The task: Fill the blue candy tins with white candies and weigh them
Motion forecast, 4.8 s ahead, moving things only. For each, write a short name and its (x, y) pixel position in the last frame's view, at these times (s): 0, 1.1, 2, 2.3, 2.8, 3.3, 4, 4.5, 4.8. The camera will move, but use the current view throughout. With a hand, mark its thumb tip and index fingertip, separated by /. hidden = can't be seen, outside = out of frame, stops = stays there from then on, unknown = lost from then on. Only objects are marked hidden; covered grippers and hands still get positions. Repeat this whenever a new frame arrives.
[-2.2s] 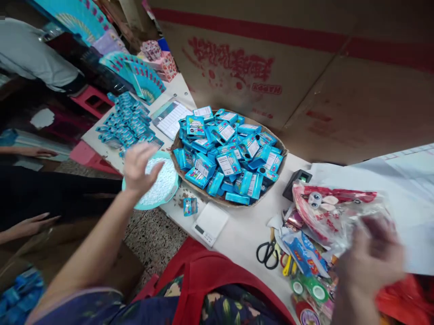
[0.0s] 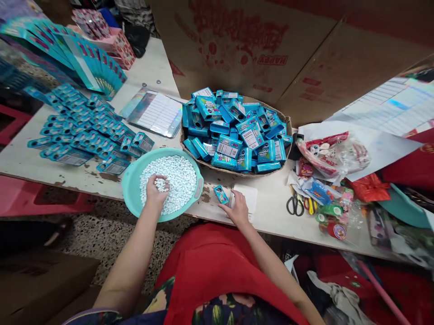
blue candy tin: (222, 195) (220, 196) (250, 197) (249, 197) (247, 196) (248, 197) (242, 197) (249, 197) (248, 198)
handful of white candies: (161, 184) (211, 187) hidden hidden hidden hidden hidden hidden hidden
left hand: (158, 173)/(161, 178) (211, 170)/(209, 183) (182, 177)/(176, 171) (182, 178)/(178, 173) (195, 172)/(194, 168) (229, 180)/(231, 180) (229, 179)/(232, 181) (192, 173)/(192, 176) (186, 181)/(182, 174)
right hand: (220, 202)/(230, 190) (216, 199)/(220, 189) (250, 198)/(253, 192) (252, 202)/(259, 191) (275, 221)/(277, 219) (251, 201)/(257, 195) (244, 201)/(247, 194) (250, 202)/(255, 196) (252, 203)/(259, 193)

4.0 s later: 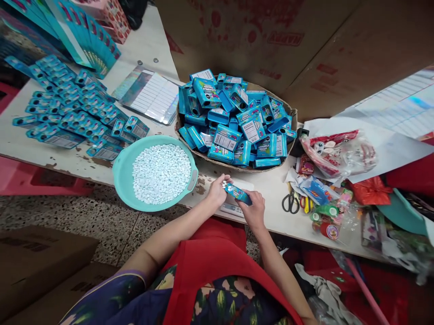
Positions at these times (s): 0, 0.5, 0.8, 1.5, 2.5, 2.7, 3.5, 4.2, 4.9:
blue candy tin: (237, 193) (244, 193) (243, 195) (243, 194) (235, 194) (233, 193) (127, 173) (104, 152) (104, 152)
left hand: (225, 174)/(227, 177) (185, 166)/(186, 168) (179, 173)/(175, 166) (215, 176)/(216, 169) (221, 174)/(227, 177) (221, 178)/(222, 177) (130, 179)/(123, 169) (114, 161)/(79, 154) (112, 158)/(90, 150)
right hand: (238, 198)/(241, 191) (244, 199)/(250, 193) (247, 200)/(255, 190) (267, 212)/(269, 210) (237, 198)/(239, 191) (234, 198)/(239, 192) (205, 189)/(210, 175) (238, 202)/(240, 198) (246, 180)/(249, 173)

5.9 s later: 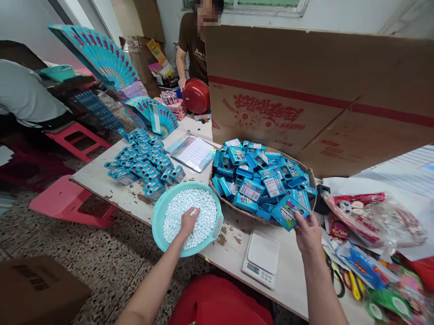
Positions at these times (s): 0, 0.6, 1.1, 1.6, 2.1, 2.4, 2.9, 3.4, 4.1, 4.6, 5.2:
blue candy tin: (290, 212) (262, 240) (243, 249) (226, 260) (232, 262) (247, 245) (220, 237) (203, 219) (200, 218) (204, 217) (209, 221)
left hand: (199, 210)/(197, 212) (188, 206)/(190, 207) (188, 207)/(188, 209) (188, 206)/(187, 207) (189, 206)/(188, 208) (190, 207)/(190, 208) (191, 203)/(190, 205) (193, 195)/(192, 199) (195, 192)/(194, 199) (196, 194)/(197, 198) (196, 193)/(198, 195)
right hand: (297, 213)/(301, 206) (268, 239)/(267, 227) (258, 236)/(240, 228) (236, 237)/(228, 234) (241, 258)/(232, 247) (265, 235)/(248, 223) (224, 231)/(220, 219) (198, 222)/(203, 215) (197, 221)/(201, 214) (199, 220)/(203, 213) (205, 224)/(212, 217)

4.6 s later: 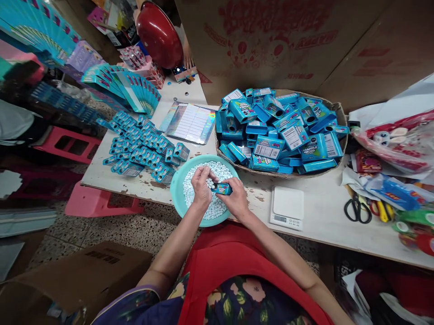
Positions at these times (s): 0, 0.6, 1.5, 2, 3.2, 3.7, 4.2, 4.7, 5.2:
blue candy tin: (222, 189) (229, 191) (222, 194) (220, 195) (221, 190) (219, 192) (220, 190) (242, 192) (299, 204)
handful of white candies: hidden hidden (203, 188) (207, 188) (212, 185) (209, 186) hidden hidden hidden
left hand: (207, 168)/(209, 172) (206, 167)/(209, 169) (201, 176)/(205, 179) (203, 173)/(205, 180) (206, 170)/(211, 178) (206, 169)/(211, 180) (197, 169)/(203, 183) (215, 183)/(215, 181) (228, 183)/(225, 181)
right hand: (218, 192)/(221, 185) (225, 195)/(231, 186) (220, 198)/(223, 190) (216, 199)/(218, 190) (217, 193)/(220, 185) (216, 193)/(219, 186) (217, 195)/(222, 186) (237, 200)/(244, 188) (296, 207)/(303, 201)

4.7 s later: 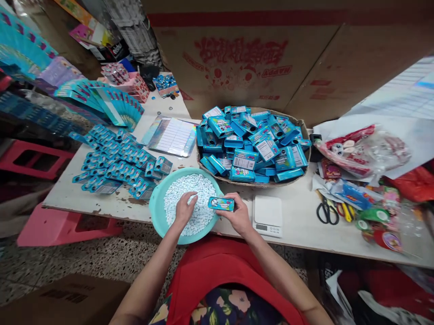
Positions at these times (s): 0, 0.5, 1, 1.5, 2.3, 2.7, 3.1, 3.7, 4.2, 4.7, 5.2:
blue candy tin: (221, 204) (277, 211) (276, 210) (276, 210) (276, 210) (276, 210) (276, 210) (276, 210) (276, 210) (271, 209) (269, 210)
left hand: (197, 197)/(198, 194) (211, 195)/(208, 193) (214, 194)/(211, 191) unknown
right hand: (216, 212)/(223, 200) (273, 215)/(280, 208) (300, 217)/(301, 213) (300, 224)/(301, 223) (302, 228)/(300, 228) (301, 227)/(299, 227) (299, 227)/(297, 227) (299, 229)/(297, 228) (290, 225)/(295, 220) (270, 214)/(276, 207) (264, 212)/(270, 206)

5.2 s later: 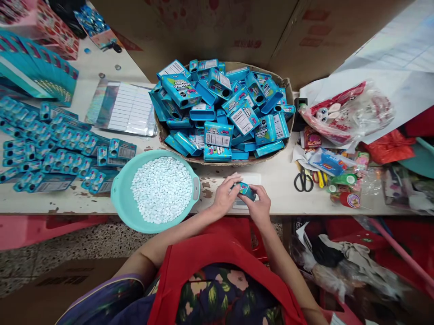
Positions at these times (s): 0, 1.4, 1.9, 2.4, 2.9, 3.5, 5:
blue candy tin: (245, 190) (181, 197) (233, 194) (254, 186) (254, 186) (254, 186) (235, 195)
blue candy tin: (218, 135) (218, 135) (218, 135) (218, 135) (223, 137) (290, 214) (281, 195)
left hand: (239, 184)/(242, 179) (136, 181)/(153, 194) (173, 181)/(168, 178) (216, 156)/(216, 141) (224, 145)/(219, 128) (253, 182)/(251, 175) (217, 174)/(224, 178)
right hand: (240, 194)/(247, 186) (185, 202)/(186, 194) (234, 199)/(238, 190) (263, 194)/(274, 183) (284, 199)/(291, 193) (280, 216)/(293, 210) (235, 200)/(237, 191)

